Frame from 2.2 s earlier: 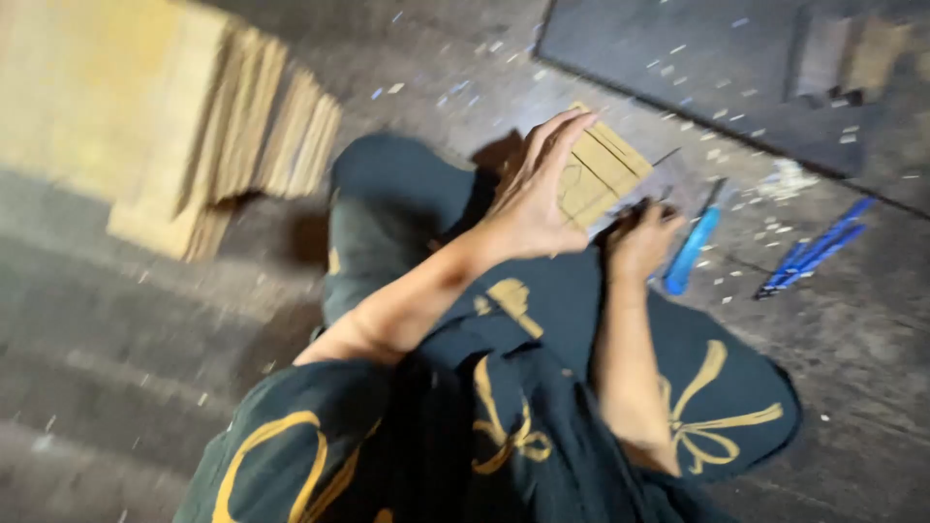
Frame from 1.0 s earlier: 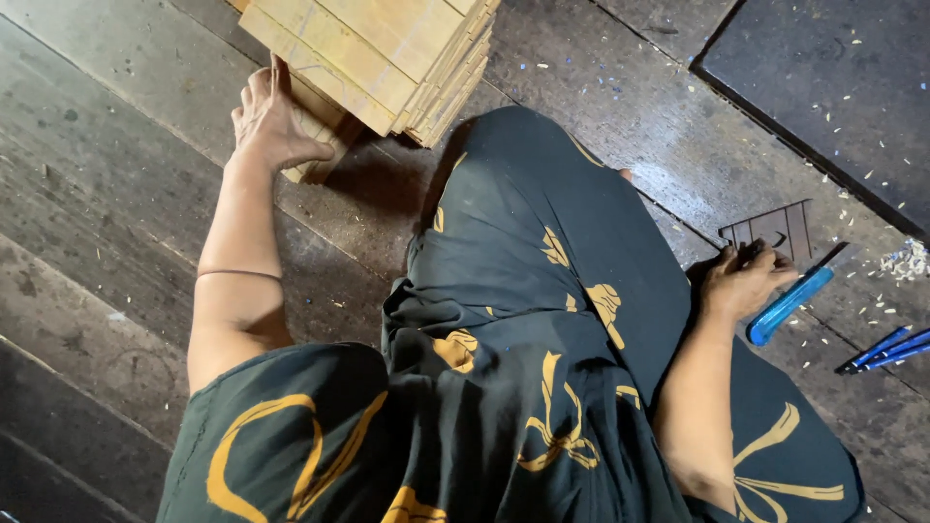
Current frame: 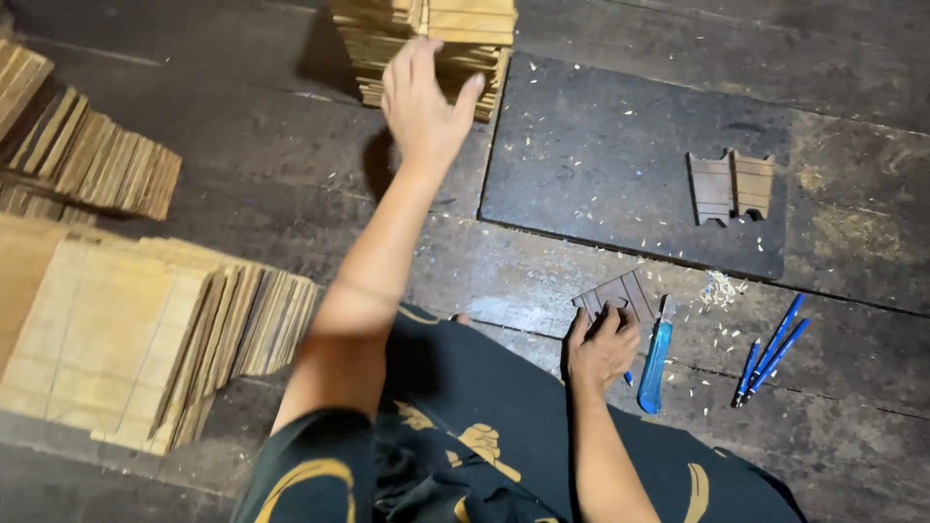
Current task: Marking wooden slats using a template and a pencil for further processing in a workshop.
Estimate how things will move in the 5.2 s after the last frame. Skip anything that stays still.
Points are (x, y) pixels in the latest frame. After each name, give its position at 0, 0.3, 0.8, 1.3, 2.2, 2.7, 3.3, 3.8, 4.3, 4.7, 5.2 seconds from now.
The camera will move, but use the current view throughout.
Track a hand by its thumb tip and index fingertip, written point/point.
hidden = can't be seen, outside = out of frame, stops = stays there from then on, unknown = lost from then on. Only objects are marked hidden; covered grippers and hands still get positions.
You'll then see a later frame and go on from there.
light wooden slat: (471, 15) outside (499, 85) (508, 284) (517, 281) (523, 268) stops
dark brown template with a center cutout: (615, 307) (615, 307) (615, 307) (615, 307) (621, 305) (593, 285) (530, 268) stops
left hand: (476, 80)/(439, 44) (521, 37)/outside (516, 140)/(470, 81) (522, 328)/(509, 281) (510, 324)/(504, 268) (520, 308)/(505, 255) (503, 288)/(496, 257) (511, 309)/(500, 259) (511, 307)/(500, 259) (511, 308)/(499, 258) (518, 304)/(496, 251)
right hand: (587, 311)/(611, 305) (586, 310)/(614, 304) (584, 311)/(610, 308) (581, 314)/(607, 311) (589, 327)/(608, 316) (564, 319)/(580, 300) (521, 311)/(543, 287) (529, 306)/(544, 285) (525, 305)/(548, 281) (524, 304)/(544, 281) (539, 300)/(558, 281)

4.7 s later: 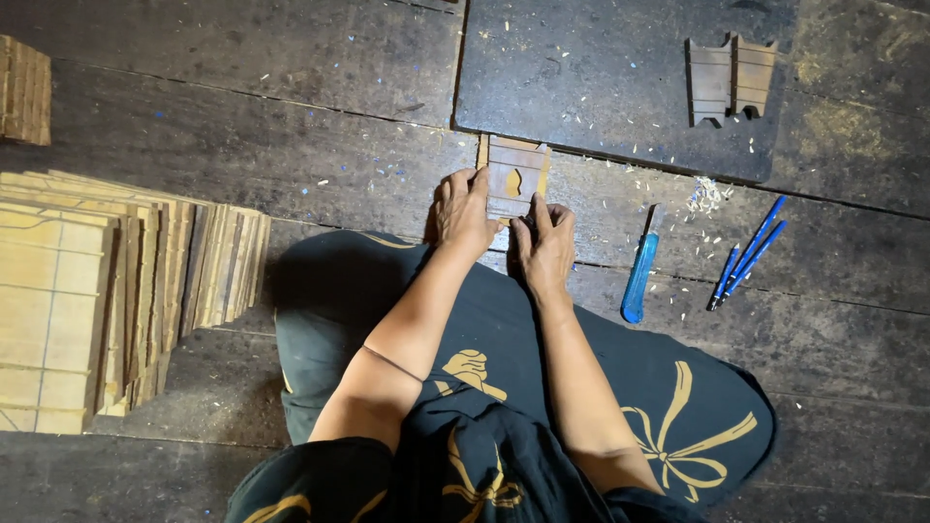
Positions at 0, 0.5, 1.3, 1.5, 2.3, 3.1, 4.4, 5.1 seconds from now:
blue pencil: hidden hidden (569, 181) (569, 172) (571, 195) (545, 264) (502, 164) hidden
left hand: (499, 228)/(484, 172) (509, 224)/(482, 164) (509, 222)/(504, 175) (510, 222)/(505, 174) (510, 220)/(505, 176) (509, 207)/(507, 176) (479, 115)/(540, 42) (477, 126)/(535, 45)
right hand: (514, 224)/(535, 197) (530, 217)/(551, 196) (571, 177)/(576, 171) (566, 167)/(568, 162) (565, 190)/(564, 186) (540, 260)/(538, 252) (489, 190)/(483, 165) (481, 182)/(475, 169)

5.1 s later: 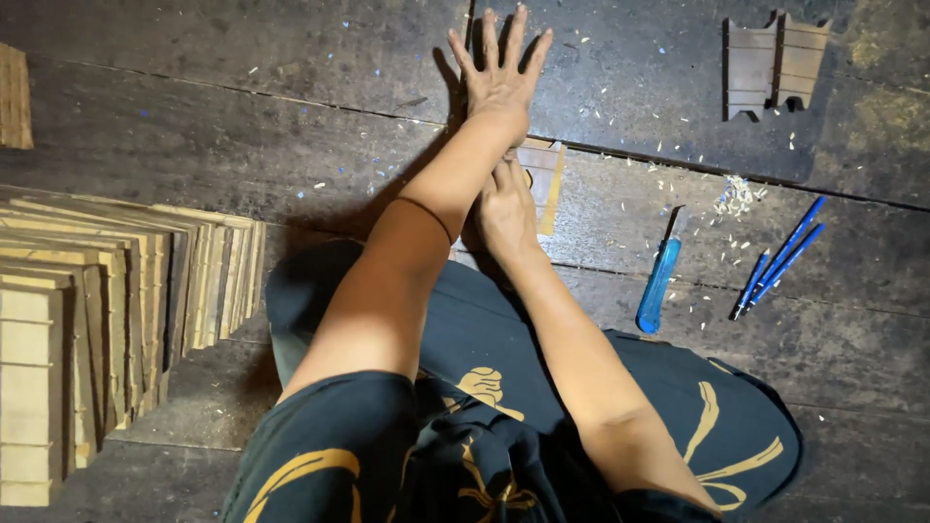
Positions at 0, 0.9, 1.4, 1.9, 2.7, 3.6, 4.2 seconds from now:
blue pencil: hidden (524, 271) (514, 260) (518, 265) (530, 270) (539, 207) (545, 212)
left hand: (483, 123)/(548, 30) (487, 195)/(509, 187) (479, 206)/(510, 183) (477, 210)/(509, 185) (470, 210)/(509, 188) (475, 205)/(510, 181) (493, 189)/(510, 182)
right hand: (486, 187)/(479, 172) (522, 276)/(519, 262) (511, 268)/(508, 259) (517, 273)/(512, 260) (531, 270)/(528, 259) (540, 210)/(534, 198) (538, 210)/(536, 204)

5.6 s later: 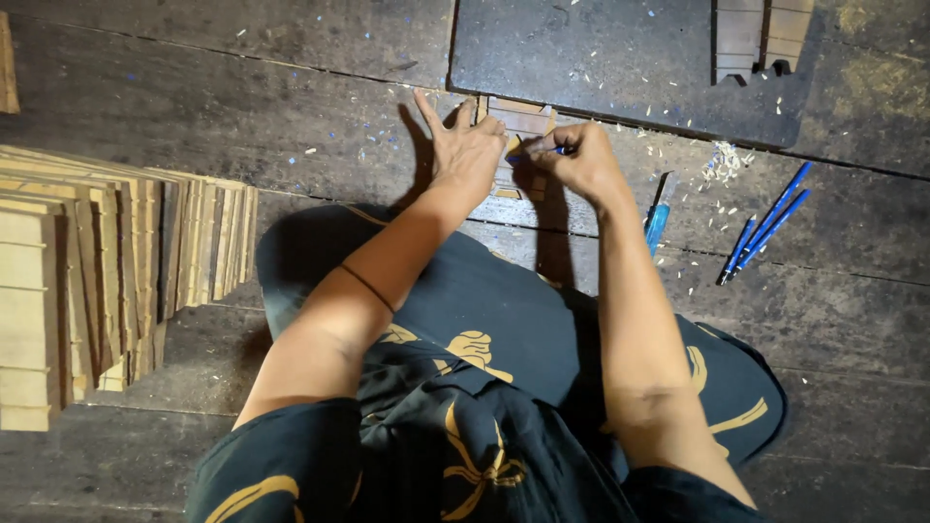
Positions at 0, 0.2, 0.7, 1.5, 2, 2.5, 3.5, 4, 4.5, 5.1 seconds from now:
blue pencil: (554, 150) (555, 147) (520, 150) (519, 154) (519, 157) (522, 147) (529, 128) (538, 133) (551, 110) (538, 89)
left hand: (468, 172)/(501, 154) (459, 186)/(499, 155) (486, 173)/(505, 135) (488, 151)/(502, 147) (491, 148)/(498, 152) (490, 149)/(502, 148) (477, 172)/(504, 144) (471, 166)/(503, 144) (485, 183)/(504, 140) (474, 165)/(504, 141)
right hand: (535, 157)/(533, 157) (538, 156)/(532, 153) (515, 177)/(510, 166) (496, 154)/(498, 150) (493, 163)/(498, 152) (490, 166)/(493, 162) (530, 124)/(533, 107) (531, 124)/(529, 121) (541, 106)/(542, 97) (524, 84)/(531, 93)

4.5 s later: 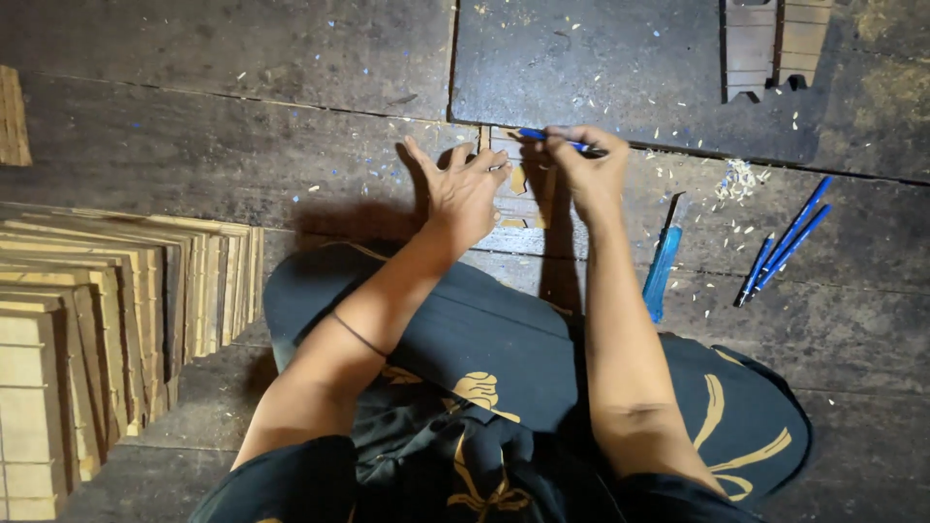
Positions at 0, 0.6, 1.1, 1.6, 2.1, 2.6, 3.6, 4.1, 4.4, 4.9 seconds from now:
light wooden slat: (516, 176) (516, 176) (516, 176) (516, 176) (518, 176) (542, 205) (72, 409) (112, 425) stops
dark brown template with a center cutout: (517, 177) (518, 177) (518, 178) (523, 183) (603, 202) (624, 194) (616, 200) stops
blue pencil: (555, 139) (541, 118) (576, 182) (607, 239) (634, 290) stops
left hand: (490, 215)/(508, 172) (478, 198)/(508, 172) (489, 210)/(506, 178) (495, 213)/(511, 177) (507, 188)/(483, 134) (568, 257)/(520, 162) (46, 494)/outside (263, 435)/(267, 424) (384, 262)/(370, 236) outside
right hand: (545, 138)/(546, 129) (527, 116)/(534, 125) (546, 144)/(541, 140) (602, 225)/(593, 195) (572, 226)/(620, 205) (580, 220)/(629, 213) (584, 220)/(631, 210) (583, 221)/(632, 215) (570, 241)/(614, 230) (593, 228)/(632, 213)

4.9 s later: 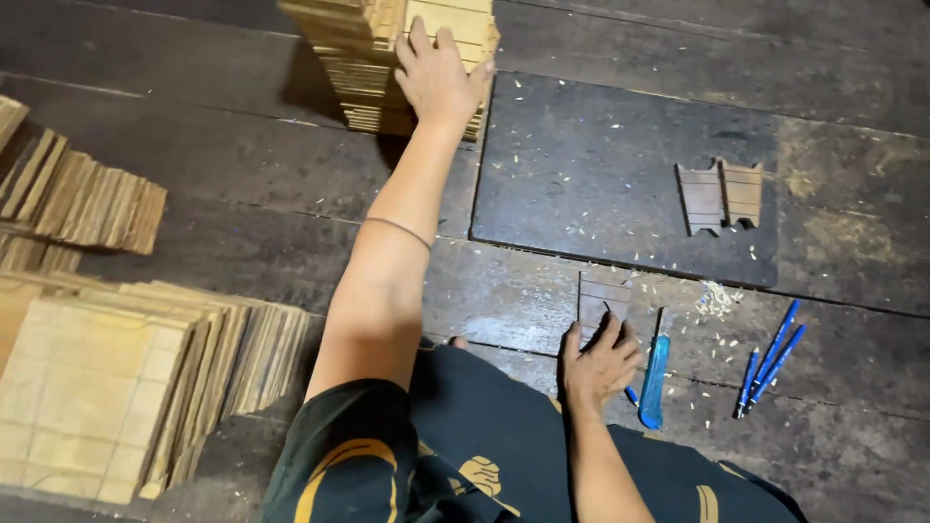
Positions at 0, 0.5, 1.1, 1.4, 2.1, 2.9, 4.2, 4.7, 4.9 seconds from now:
light wooden slat: (449, 32) (506, 63) (499, 287) (506, 302) (511, 287) stops
dark brown template with a center cutout: (604, 307) (604, 307) (604, 307) (604, 307) (603, 306) (512, 290) stops
blue pencil: (631, 394) (631, 394) (631, 394) (631, 394) (631, 394) (631, 394) (631, 394) (605, 344) (593, 323)
left hand: (490, 65)/(443, 34) (500, 114)/(471, 75) (507, 323)/(477, 287) (519, 349)/(496, 302) (508, 335)/(500, 288) (485, 308)/(489, 288) (496, 327)/(493, 278) (498, 327)/(490, 277) (504, 320)/(497, 279)
right hand: (579, 328)/(612, 317) (581, 328)/(615, 318) (574, 328)/(613, 318) (574, 329)/(613, 319) (575, 331)/(612, 321) (490, 310)/(540, 289) (507, 324)/(530, 306) (513, 317)/(530, 304) (640, 326)/(601, 314)

